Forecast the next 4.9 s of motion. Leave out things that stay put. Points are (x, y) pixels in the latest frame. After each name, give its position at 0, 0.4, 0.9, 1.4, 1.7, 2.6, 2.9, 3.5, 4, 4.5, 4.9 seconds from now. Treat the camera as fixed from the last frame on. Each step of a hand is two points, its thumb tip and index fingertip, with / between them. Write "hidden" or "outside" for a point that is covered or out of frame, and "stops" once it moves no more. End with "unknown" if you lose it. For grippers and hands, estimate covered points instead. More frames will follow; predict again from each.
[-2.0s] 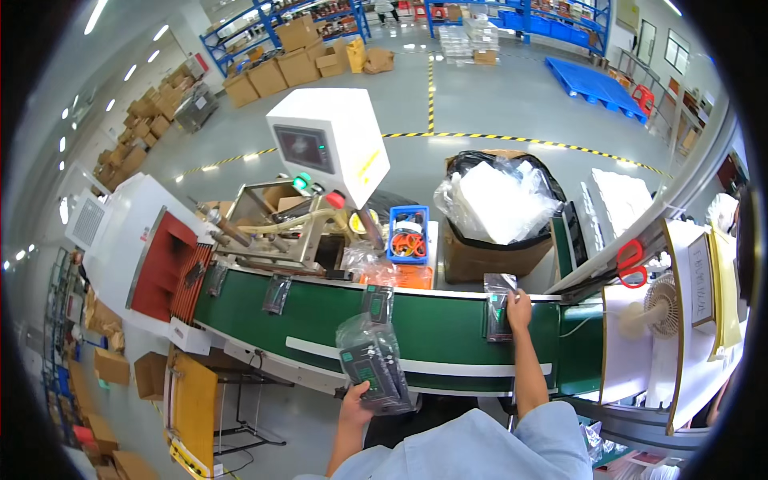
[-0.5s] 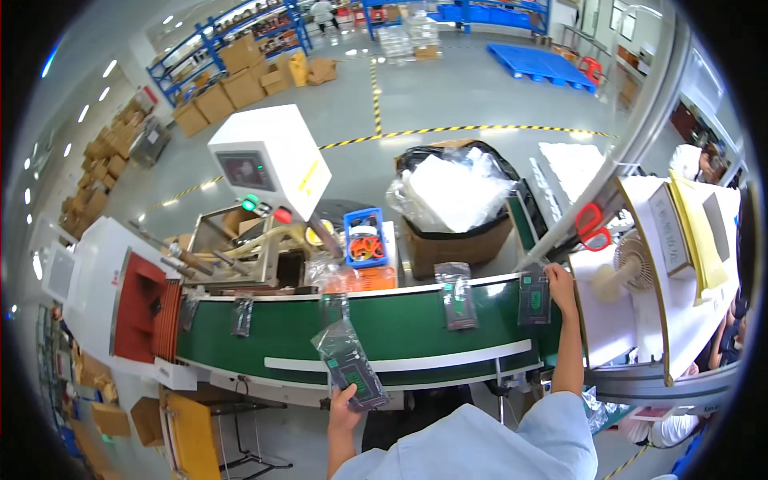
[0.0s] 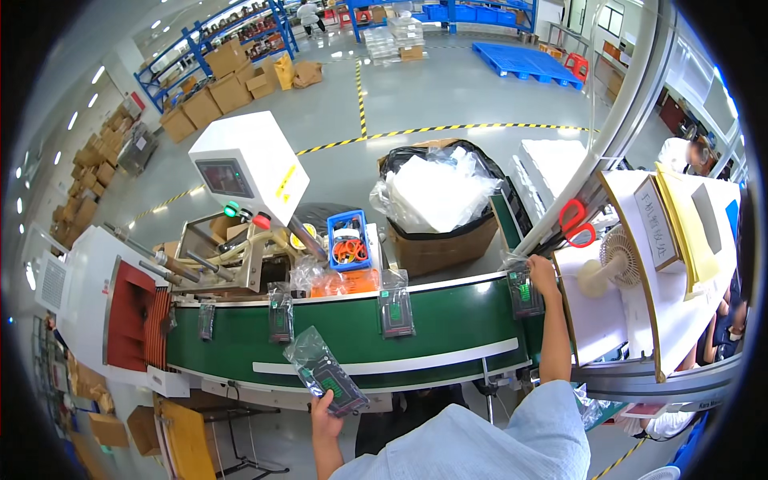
bagged black phone case: (524, 292) (481, 296) (461, 298) (438, 301) stops
bagged black phone case: (328, 377) (334, 379) (359, 379) (379, 386) (381, 379) (526, 288) (522, 287) (479, 295) (454, 296) stops
left hand: (333, 392)/(329, 376) (339, 394)/(337, 379) (359, 395)/(361, 382) (373, 406)/(375, 389) (374, 400)/(377, 387) (405, 391)/(405, 383) (403, 401)/(403, 393) (392, 409)/(392, 403) (358, 419)/(360, 411) (412, 429)/(416, 420) (518, 432)/(519, 416)
right hand: (528, 262)/(529, 265) (488, 272)/(490, 276) (465, 277)/(471, 278) (381, 351)/(380, 351) (408, 350)/(401, 344) (539, 267)/(539, 266) (532, 264)/(532, 265) (488, 272)/(489, 275) (463, 275)/(464, 277) (456, 387)/(455, 380) (551, 431)/(556, 427)

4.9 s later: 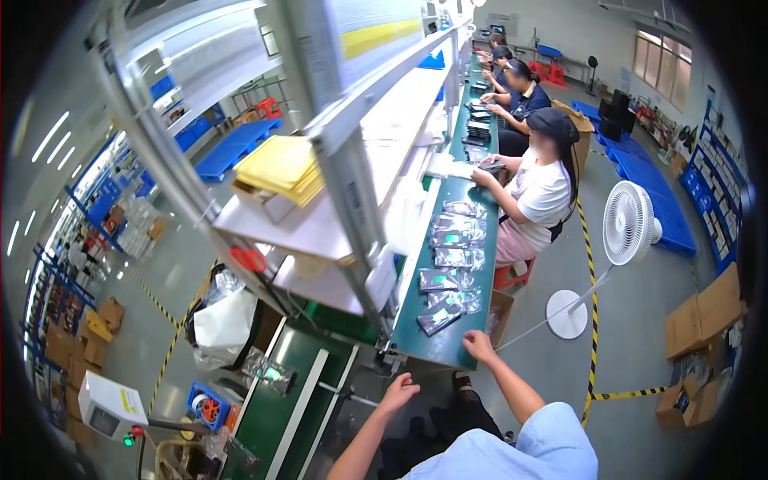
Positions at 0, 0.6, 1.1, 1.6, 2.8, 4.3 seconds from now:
bunch of bagged phone cases: (442, 316) (445, 316) (446, 306) (437, 293) (468, 316) outside
left hand: (419, 385)/(410, 374) (429, 329)/(413, 326) (439, 309)/(433, 314) (434, 292)/(424, 296) (435, 270)/(425, 258) outside
right hand: (461, 344)/(463, 337) (458, 321)/(465, 316) (455, 318)/(461, 318) (442, 300)/(449, 300) (495, 189)/(488, 186) (305, 435)/(293, 419)

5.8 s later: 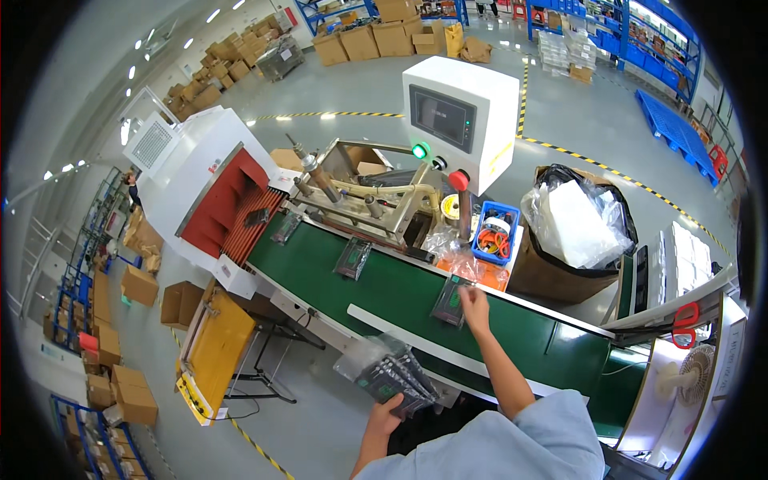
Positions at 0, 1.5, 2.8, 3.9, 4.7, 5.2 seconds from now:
bunch of bagged phone cases: (390, 376) (428, 375) (449, 381) (481, 377) (484, 389) (496, 390)
bagged black phone case: (451, 300) (346, 245) stops
bagged black phone case: hidden (528, 323) (449, 289) stops
left hand: (401, 396)/(399, 380) (420, 385)/(427, 372) (438, 388)/(445, 380) (469, 380)/(480, 374) (461, 399)/(465, 395) (471, 390)/(477, 389)
right hand: (460, 296)/(464, 296) (541, 307)/(541, 310) (480, 368)/(476, 362) (572, 323)/(572, 326) (514, 375)/(512, 369) (510, 383)/(508, 377)

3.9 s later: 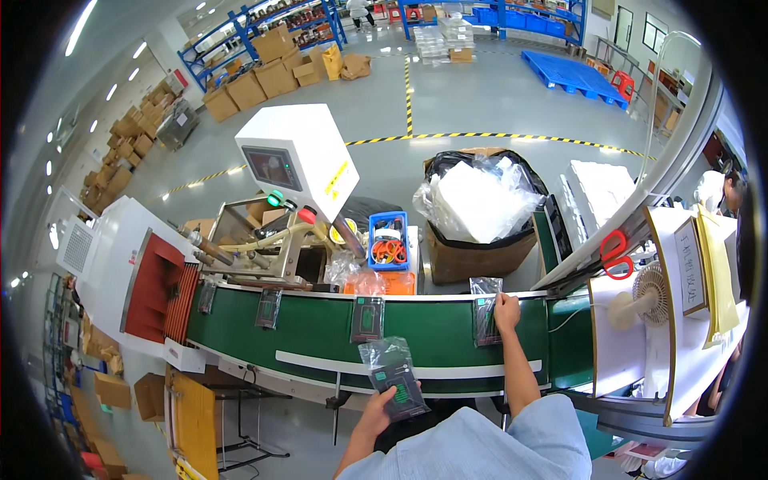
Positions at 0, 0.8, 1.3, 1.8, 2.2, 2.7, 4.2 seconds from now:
bunch of bagged phone cases: (395, 384) (406, 393) (423, 389) (499, 316) (486, 315) (358, 344) (358, 344)
bagged black phone case: (486, 316) (399, 337) stops
left hand: (397, 388)/(410, 378) (403, 406)/(409, 401) (412, 394)/(421, 390) (413, 395)/(421, 391) (396, 395)/(405, 395) (480, 439)/(483, 438) (574, 430)/(570, 421)
right hand: (498, 296)/(501, 298) (441, 370)/(437, 365) (443, 377)/(439, 372) (508, 296)/(507, 296) (494, 296)/(497, 295) (523, 440)/(527, 434) (577, 441)/(576, 441)

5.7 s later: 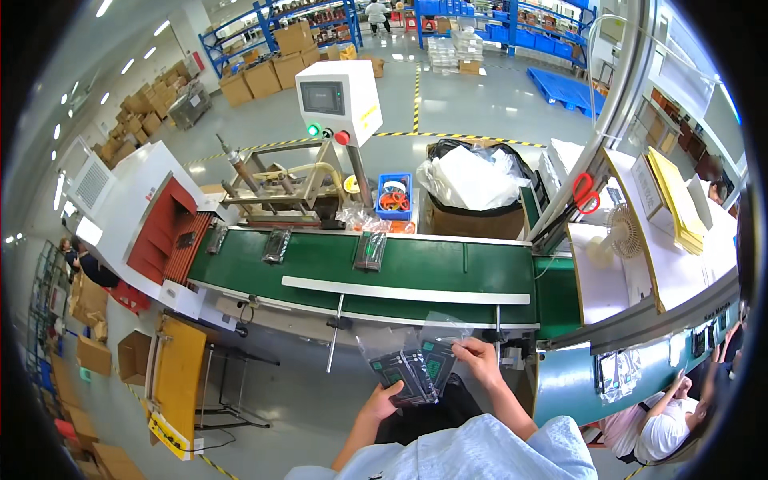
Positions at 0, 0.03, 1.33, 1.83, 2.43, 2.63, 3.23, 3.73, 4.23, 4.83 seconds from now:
bunch of bagged phone cases: (402, 371) (402, 367) (383, 294) (366, 285) (361, 268) (381, 271) (410, 285) (425, 285) (464, 273) (512, 254)
bagged black phone case: (439, 358) (437, 346) (369, 181) stops
bagged black phone case: hidden hidden hidden hidden (485, 257) (475, 258) (476, 243) stops
left hand: (401, 386)/(406, 375) (400, 382)/(406, 371) (385, 326)/(389, 321) (373, 313)/(379, 309) (356, 300)/(368, 294) (375, 303)/(387, 297) (404, 318)/(410, 318) (410, 293)/(422, 295) (398, 286)/(407, 287) (486, 384)/(487, 381)
right hand: (455, 348)/(453, 348) (458, 342)/(455, 343) (410, 289)/(405, 290) (405, 293)/(406, 298) (497, 245)/(497, 248) (488, 248)/(488, 251) (429, 297)/(424, 295) (444, 308)/(443, 310) (483, 273)/(482, 279) (521, 242)/(520, 246)

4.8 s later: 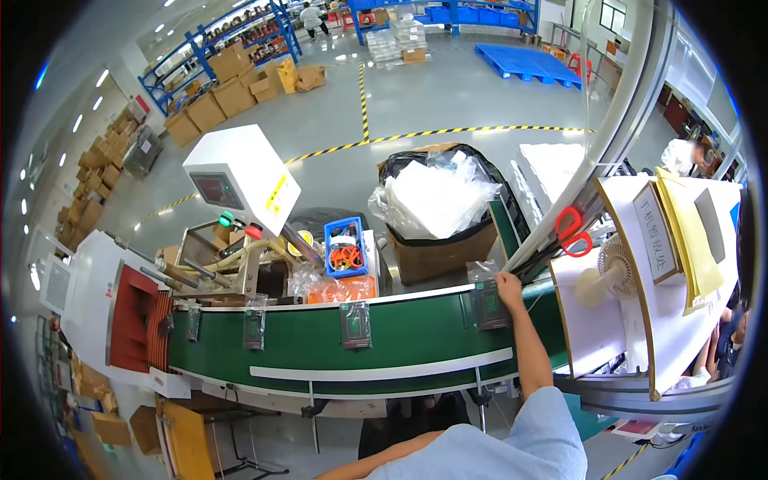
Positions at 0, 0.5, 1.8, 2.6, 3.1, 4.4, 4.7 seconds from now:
bunch of bagged phone cases: (487, 302) (450, 308) (490, 336) hidden hidden hidden hidden
bunch of bagged phone cases: hidden hidden (635, 393) (630, 378) (597, 388) (591, 411) (588, 433)
left hand: (474, 442)/(475, 435) (444, 447)/(439, 447) outside (585, 397)/(575, 399) (554, 397)/(548, 393) (557, 406)/(556, 400) (556, 433)/(551, 423)
right hand: (497, 275)/(496, 278) (460, 282)/(462, 285) outside (640, 367)/(641, 366) (608, 368)/(607, 372) (586, 403)/(576, 402) (576, 422)/(561, 421)

